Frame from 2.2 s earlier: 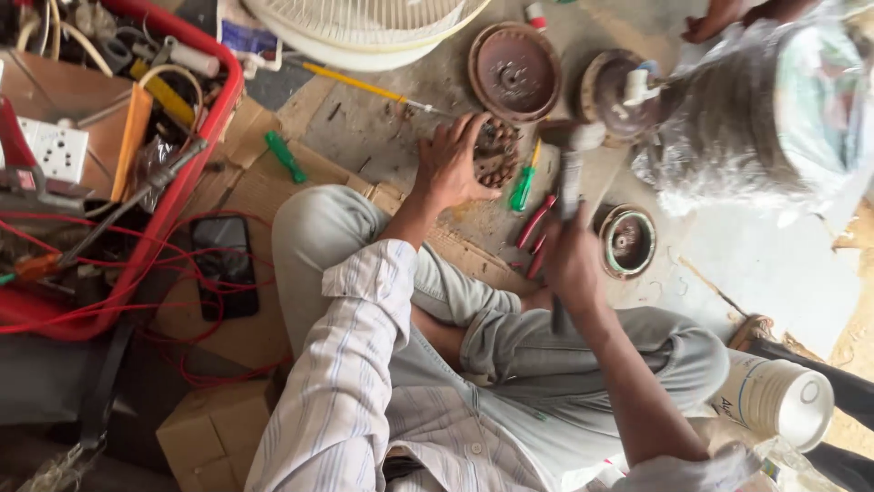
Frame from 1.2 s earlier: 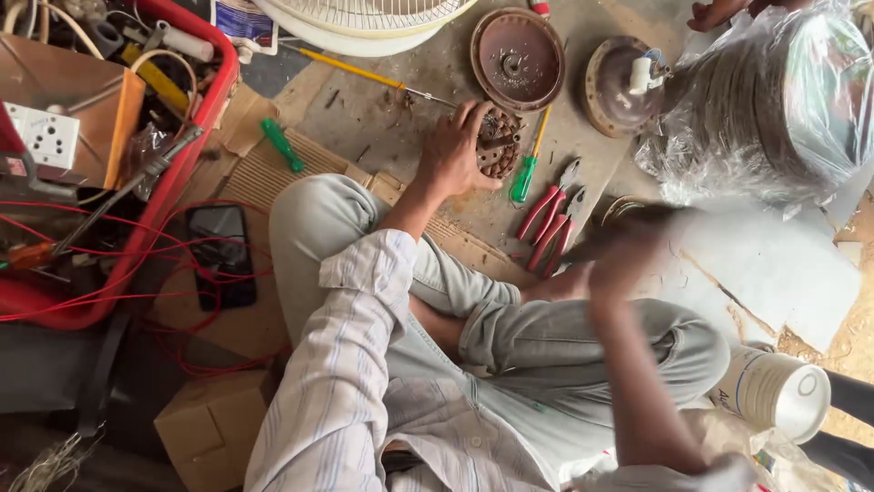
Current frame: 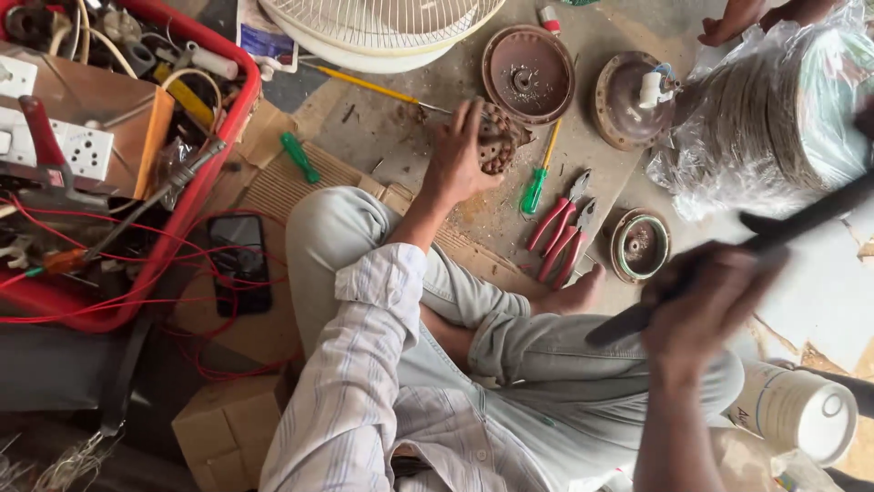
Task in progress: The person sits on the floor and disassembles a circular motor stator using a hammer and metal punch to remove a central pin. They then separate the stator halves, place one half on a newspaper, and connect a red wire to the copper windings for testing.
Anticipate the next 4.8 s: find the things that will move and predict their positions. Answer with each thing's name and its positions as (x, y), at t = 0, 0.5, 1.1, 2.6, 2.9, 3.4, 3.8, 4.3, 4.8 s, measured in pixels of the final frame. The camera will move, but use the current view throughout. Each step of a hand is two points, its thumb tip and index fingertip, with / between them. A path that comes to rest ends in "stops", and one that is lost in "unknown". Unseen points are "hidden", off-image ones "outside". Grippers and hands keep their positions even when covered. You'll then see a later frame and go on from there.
dark-handled hammer: (744, 250) (545, 191) (592, 182) (602, 172) (764, 194) (793, 199) (714, 171) (566, 186) (543, 192)
rusty old stator: (493, 138) (486, 142) (495, 125) (487, 130) (480, 124) (480, 134) (484, 123) (469, 136) (475, 130)
left hand: (501, 181)/(476, 100) (492, 183)/(473, 96) (488, 168)/(465, 84) (491, 170)/(469, 86) (490, 170)/(463, 85) (489, 170)/(463, 89) (492, 164)/(468, 83) (486, 172)/(460, 91) (487, 167)/(463, 81)
right hand: (737, 258)/(720, 253) (540, 199)/(552, 204) (577, 194)/(590, 193) (604, 200)/(605, 189) (593, 190)/(601, 191) (637, 199)/(640, 190) (695, 205)/(683, 200) (568, 198)/(568, 216) (536, 199)/(538, 209)

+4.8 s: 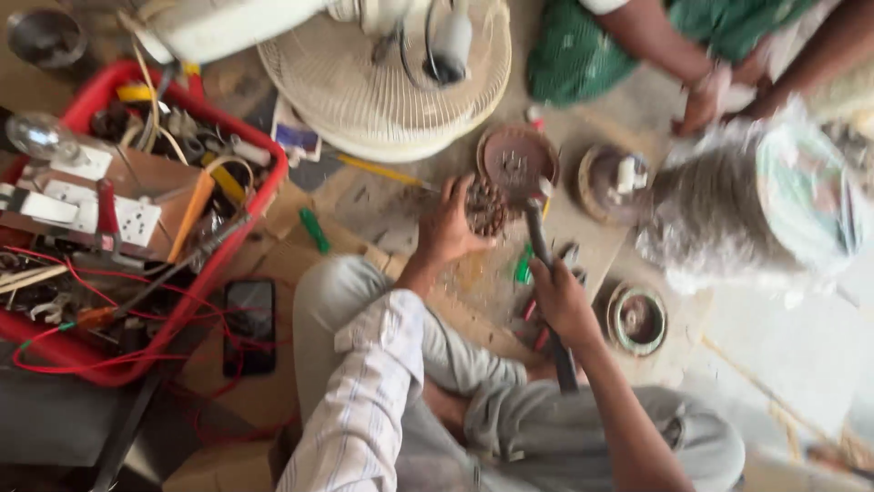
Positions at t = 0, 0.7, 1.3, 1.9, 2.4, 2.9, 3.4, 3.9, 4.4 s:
dark-handled hammer: (545, 260) (534, 269) (545, 294) (529, 285) stops
rusty old stator: (482, 209) (476, 210) (487, 214) (465, 322) hidden hidden hidden hidden hidden
short metal sleeve: hidden hidden hidden (469, 237) (469, 237) (469, 237) (483, 244) (445, 204) (454, 172)
left hand: (494, 240)/(471, 171) (488, 249)/(463, 179) (476, 212)/(453, 192) (411, 221)/(433, 249) (395, 204)/(410, 217) (395, 202)/(400, 209) (486, 266)/(493, 234) (463, 204)/(465, 198) (482, 219)/(491, 202)
right hand: (539, 266)/(543, 275) (526, 288)/(526, 293) (533, 320)/(556, 284) (499, 310)/(497, 284) outside (463, 287)/(447, 268) (596, 270)/(600, 253) (593, 266)/(597, 253) (562, 272)/(557, 257)

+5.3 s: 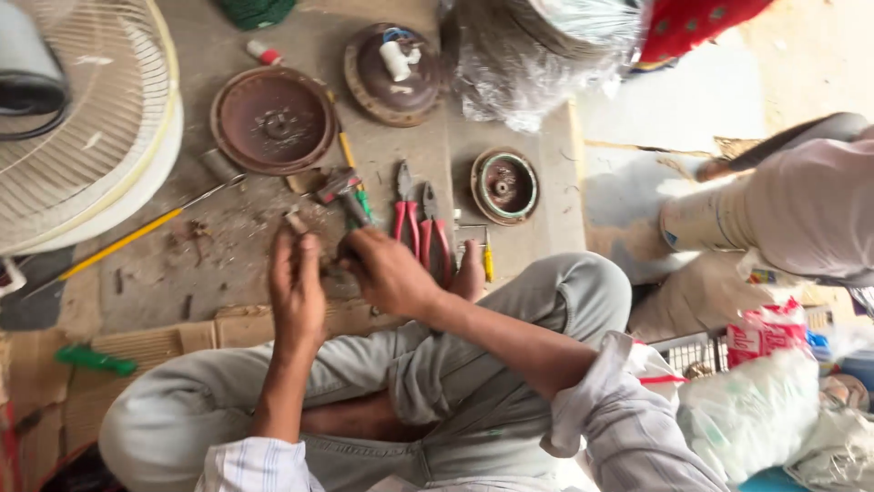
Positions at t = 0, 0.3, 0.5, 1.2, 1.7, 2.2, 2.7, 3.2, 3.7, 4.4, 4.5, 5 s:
metal motor shaft: (300, 228) (173, 230) (263, 264) (312, 254) (283, 251) (328, 245) (319, 273) hidden hidden hidden hidden hidden
small cardboard box with red writing: hidden hidden hidden hidden hidden hidden outside (286, 264) (235, 315) (239, 320) (237, 318) (252, 313)
left hand: (312, 241)/(316, 225) (202, 240)/(205, 223) (239, 256)/(252, 233) (309, 256)/(323, 242) (297, 270)/(280, 234) outside outside (202, 312)/(256, 261) (196, 304)/(260, 269) (213, 325)/(251, 275) (208, 337)/(221, 275) (217, 344)/(195, 273)
right hand: (346, 265)/(350, 254) (363, 256)/(359, 240) (360, 255)/(340, 204) (326, 277)/(327, 265) (306, 275)/(283, 271) (344, 269)/(339, 254) (314, 290)/(312, 272) (325, 249)/(314, 222) (265, 320)/(257, 285) (278, 362)/(268, 307) (289, 371)/(274, 318) (318, 331)/(295, 267)

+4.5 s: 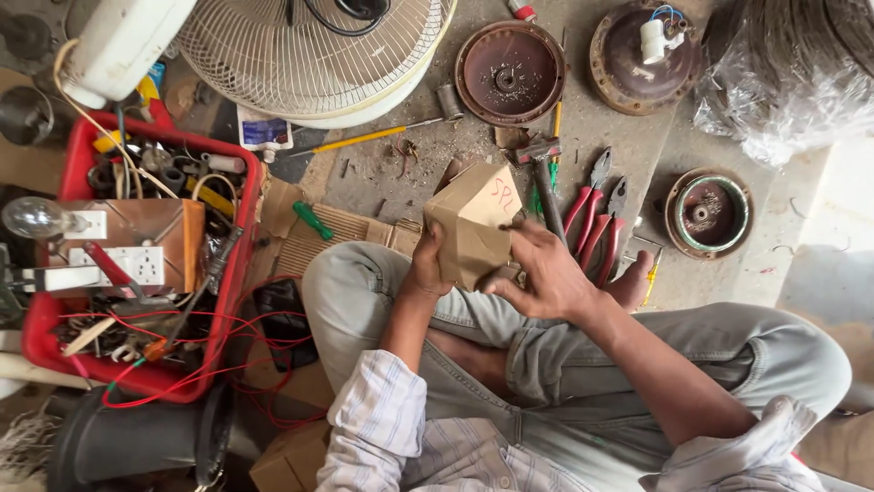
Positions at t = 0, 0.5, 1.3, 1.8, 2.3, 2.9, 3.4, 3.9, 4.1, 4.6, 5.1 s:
small cardboard box with red writing: (472, 223) (488, 224) outside (75, 344) stops
newspaper sheet: hidden hidden (531, 221) (516, 226) (470, 212) (446, 204) (462, 202) (468, 206) (475, 202) (476, 191) (498, 225)
copper-wound stator: hidden hidden hidden hidden hidden hidden hidden hidden (491, 212) (478, 191) (474, 202)
left hand: (431, 229)/(450, 183) (452, 237)/(446, 172) (85, 358)/outside (397, 211)/(394, 184) (408, 192)/(477, 174) (381, 198)/(429, 170) (392, 188)/(438, 166) (401, 193)/(453, 168) (406, 182)/(449, 163) (389, 188)/(440, 163) (411, 198)/(472, 185)
right hand: (487, 289)/(489, 238) (515, 268)/(514, 203) (549, 234)/(538, 183) (531, 235)/(546, 171) (510, 242)/(512, 228) (492, 270)/(469, 247) (529, 258)/(515, 218) (542, 250)/(521, 220) (556, 215)/(569, 209) (540, 196)/(560, 166) (426, 361)/(399, 327)

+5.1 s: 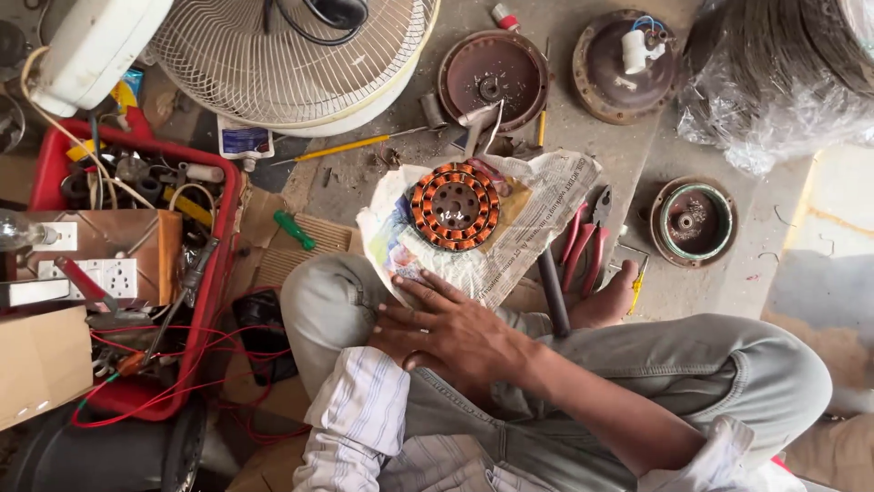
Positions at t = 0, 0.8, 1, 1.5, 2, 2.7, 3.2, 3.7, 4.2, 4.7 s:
newspaper sheet: (478, 230) (531, 242) (521, 240) (113, 350) (213, 417) stops
copper-wound stator: (455, 206) (494, 222) (489, 224) (581, 189) (543, 198) (477, 212) (447, 209) (427, 186) (410, 192) (385, 192)
left hand: (392, 203)/(452, 189) (426, 198)/(491, 197) (429, 200)/(483, 193) (134, 367)/(78, 354) (411, 226)/(415, 192) (419, 184)/(470, 175) (395, 178)/(411, 176) (376, 170)/(382, 165) (359, 178)/(360, 172) (318, 185)/(328, 183)
right hand: (406, 367)/(378, 334) (475, 264)/(478, 189) (462, 275)/(491, 175) (655, 180)/(560, 151) (605, 187)/(526, 171) (520, 194)/(488, 186) (480, 209)/(463, 206) (458, 188)/(448, 180) (441, 189)/(433, 188) (408, 190)/(413, 180)

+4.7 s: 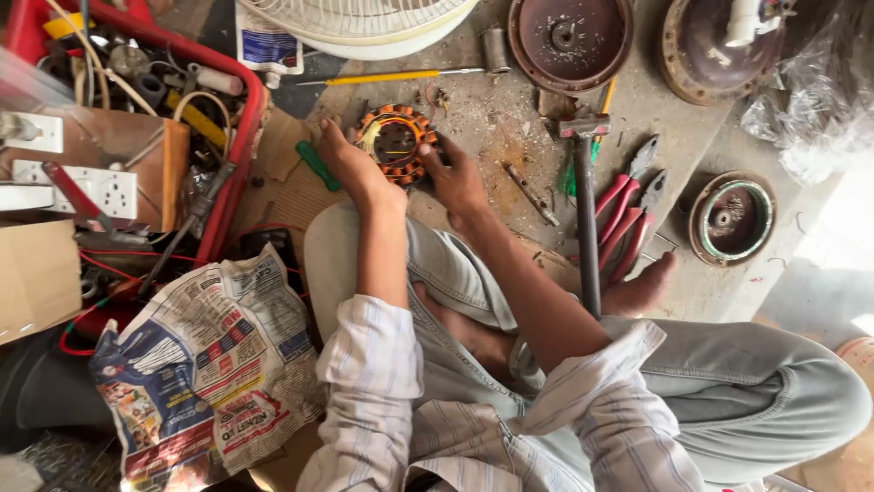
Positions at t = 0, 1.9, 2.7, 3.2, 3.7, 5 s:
copper-wound stator: (396, 144) (505, 157) hidden hidden (553, 153) (490, 164)
small white plastic piece: hidden (277, 482) (275, 477) outside (308, 454) (368, 124)
left hand: (322, 123)/(329, 121) (248, 463)/(244, 453) (279, 491)/(266, 485) outside (313, 465)/(276, 451) (433, 125)/(497, 121)
right hand: (423, 146)/(426, 133) (525, 162)/(529, 127) unknown

